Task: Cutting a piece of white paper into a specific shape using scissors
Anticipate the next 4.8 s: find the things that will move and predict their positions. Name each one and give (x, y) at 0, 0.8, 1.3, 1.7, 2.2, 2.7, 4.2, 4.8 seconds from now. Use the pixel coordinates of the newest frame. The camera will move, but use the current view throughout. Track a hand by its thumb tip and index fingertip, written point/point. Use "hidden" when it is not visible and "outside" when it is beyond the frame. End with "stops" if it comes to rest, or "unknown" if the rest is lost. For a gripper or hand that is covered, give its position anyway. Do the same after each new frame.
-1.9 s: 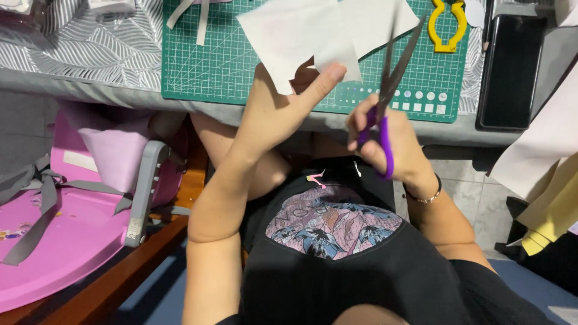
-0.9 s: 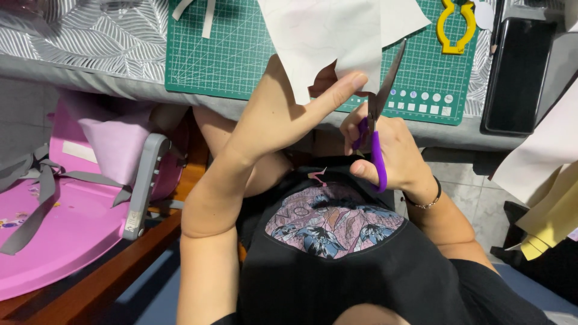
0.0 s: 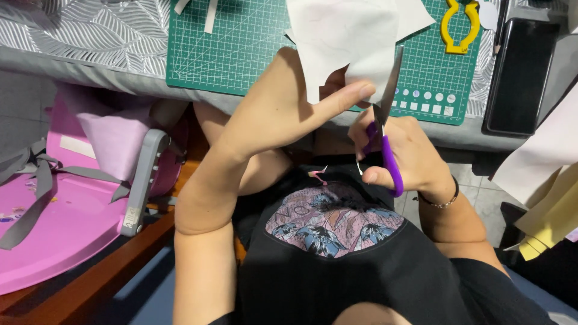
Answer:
purple-handled scissors: (381, 125) (382, 128) (385, 129) (386, 129) (391, 118) (385, 122) (433, 119) (407, 81)
white sheet with rainbow-colored reverse: (345, 40) (340, 39) (342, 40) (343, 41) (346, 52) (336, 75) (319, 73) (299, 70)
left hand: (371, 84)/(359, 79) (364, 87)/(339, 88) (365, 91)/(340, 96) (365, 92)/(332, 98) (386, 91)/(377, 111) (382, 100)/(367, 133) (364, 106)/(356, 71) (325, 101)/(315, 105)
right hand: (365, 178)/(364, 152) (366, 177)/(374, 157) (367, 176)/(384, 158) (368, 174)/(385, 157) (372, 165)/(368, 147) (362, 168)/(356, 154) (402, 154)/(402, 149) (364, 109)/(381, 114)

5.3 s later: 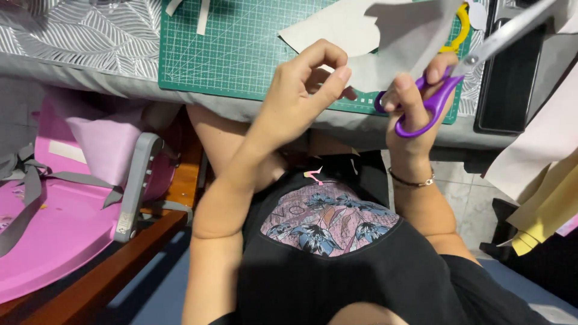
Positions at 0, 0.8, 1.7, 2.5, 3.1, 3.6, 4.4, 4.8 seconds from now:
purple-handled scissors: (456, 72) (370, 151) (369, 117) (372, 123) (371, 118) (368, 117) (375, 118) (376, 118)
white sheet with rainbow-colored reverse: (406, 50) (366, 43) (372, 40) (370, 42) (375, 46) (380, 49) (394, 50) (394, 52)
left hand: (350, 71)/(342, 81) (352, 76)/(347, 79) (362, 77)/(357, 81) (365, 84)/(358, 86) (368, 90)/(358, 98) (366, 88)/(356, 96) (366, 93)/(359, 99) (365, 89)/(363, 98)
right hand: (399, 77)/(431, 80) (366, 191)/(360, 173) (354, 163)/(354, 145) (354, 164)/(363, 147) (356, 168)/(355, 151) (350, 162)/(352, 149) (360, 163)/(364, 154) (358, 167)/(365, 152)

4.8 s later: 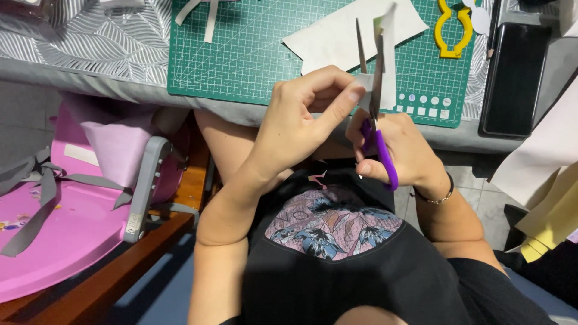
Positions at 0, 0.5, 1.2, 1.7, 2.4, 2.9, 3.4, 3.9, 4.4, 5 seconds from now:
purple-handled scissors: (375, 122) (377, 121) (382, 126) (383, 126) (369, 125) (365, 102) (411, 56) (476, 0) (446, 65) (423, 63)
white sheet with rainbow-colored reverse: (387, 58) (390, 57) (395, 58) (392, 57) (354, 61) (332, 41) (332, 41) (332, 41) (339, 36) (348, 66)
small white paper cutout: hidden hidden hidden hidden hidden (350, 83) (357, 72) hidden hidden hidden
left hand: (361, 93)/(360, 102) (362, 94)/(357, 107) (358, 103)/(356, 109) (363, 104)/(359, 111) (361, 95)/(359, 106) (341, 78)/(339, 89) (342, 77)/(346, 74) (300, 74)/(289, 59) (336, 68)/(332, 61) (315, 58)/(312, 61)
right hand: (357, 170)/(365, 155) (362, 169)/(369, 152) (368, 172)/(378, 156) (368, 171)/(382, 157) (349, 164)/(356, 156) (341, 135)/(356, 137) (369, 75)/(366, 78) outside/(454, 1) (402, 82)/(409, 79) (373, 85)/(391, 82)

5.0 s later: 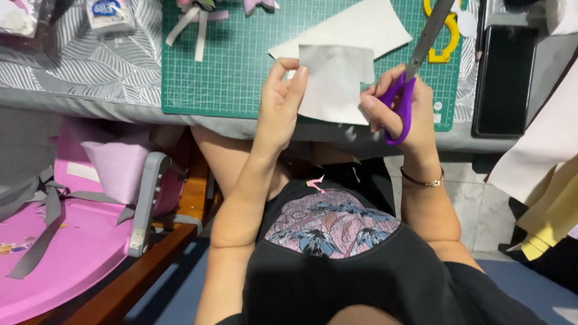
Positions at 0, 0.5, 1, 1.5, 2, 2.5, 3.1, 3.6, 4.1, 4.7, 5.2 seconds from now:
purple-handled scissors: (411, 72) (414, 79) (417, 86) (420, 71) (437, 73) (367, 153) (359, 131) stops
white sheet with rainbow-colored reverse: (334, 83) (331, 82) (338, 76) (348, 98) (357, 65) (338, 58) (346, 62) (347, 65) (348, 66) (353, 69) (355, 69)
left hand: (304, 73)/(302, 75) (300, 72)/(299, 77) (335, 110)/(337, 86) (338, 104)/(339, 83) (341, 96)/(340, 96) (339, 86)/(337, 88) (347, 94)/(343, 98) (348, 98)/(344, 102) (348, 99)/(344, 101) (353, 109)/(346, 118) (349, 109)/(354, 112)
right hand: (363, 96)/(381, 92) (364, 107)/(386, 99) (364, 107)/(387, 104) (368, 99)/(396, 92) (387, 86)/(406, 85) (355, 195)/(359, 179) (340, 172)/(346, 154) (340, 171)/(352, 158) (341, 171)/(356, 162) (346, 172)/(339, 166) (337, 179)/(336, 154)

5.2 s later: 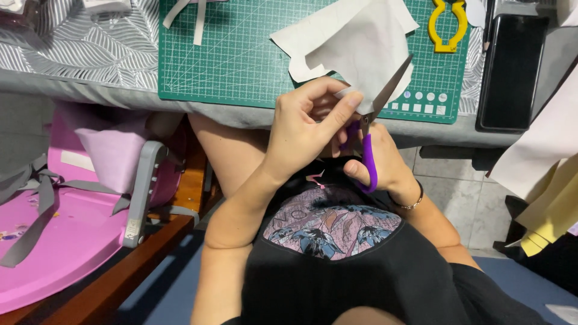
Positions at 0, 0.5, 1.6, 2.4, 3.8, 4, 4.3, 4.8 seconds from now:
purple-handled scissors: (366, 124) (366, 124) (375, 128) (379, 128) (365, 123) (370, 121) stops
white sheet with rainbow-colored reverse: (363, 52) (361, 51) (362, 59) (367, 67) (393, 80) (389, 85) (383, 86) (382, 89)
left hand: (353, 98)/(358, 102) (354, 99)/(358, 102) (355, 96)/(349, 107) (366, 106)/(361, 114) (346, 82)/(343, 78) (346, 81)/(344, 78) (344, 80)/(341, 80) (344, 82)/(340, 84)
right hand: (338, 171)/(337, 146) (340, 166)/(344, 156) (352, 170)/(364, 156) (353, 175)/(362, 164) (349, 165)/(355, 155) (358, 165)/(361, 153) (359, 162)/(371, 155) (363, 161)/(376, 157)

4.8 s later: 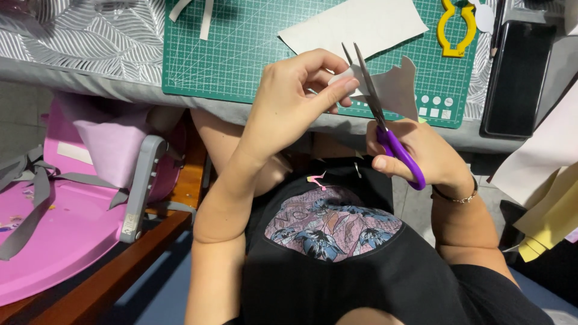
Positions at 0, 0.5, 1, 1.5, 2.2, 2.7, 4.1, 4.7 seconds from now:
purple-handled scissors: (381, 123) (369, 112) (415, 75) (426, 68) (367, 119) (369, 122) (378, 133) (381, 136)
white sheet with rainbow-colored reverse: (396, 90) (383, 69) stops
small white paper cutout: hidden (351, 72) (353, 72) (368, 73) (363, 72) (363, 77) (362, 95) (359, 100)
left hand: (355, 82)/(351, 83) (352, 71)/(345, 68) (357, 83)/(349, 74) (364, 86)/(363, 84) (362, 84)/(347, 90) (362, 91)/(353, 94) (361, 107)/(356, 107) (363, 110)/(355, 111)
right hand: (370, 162)/(382, 158) (350, 139)/(361, 149) (373, 96)/(370, 98) (372, 86)/(379, 89) (342, 161)/(343, 147) (347, 165)/(348, 151) (357, 179)/(367, 160) (362, 178)/(376, 163)

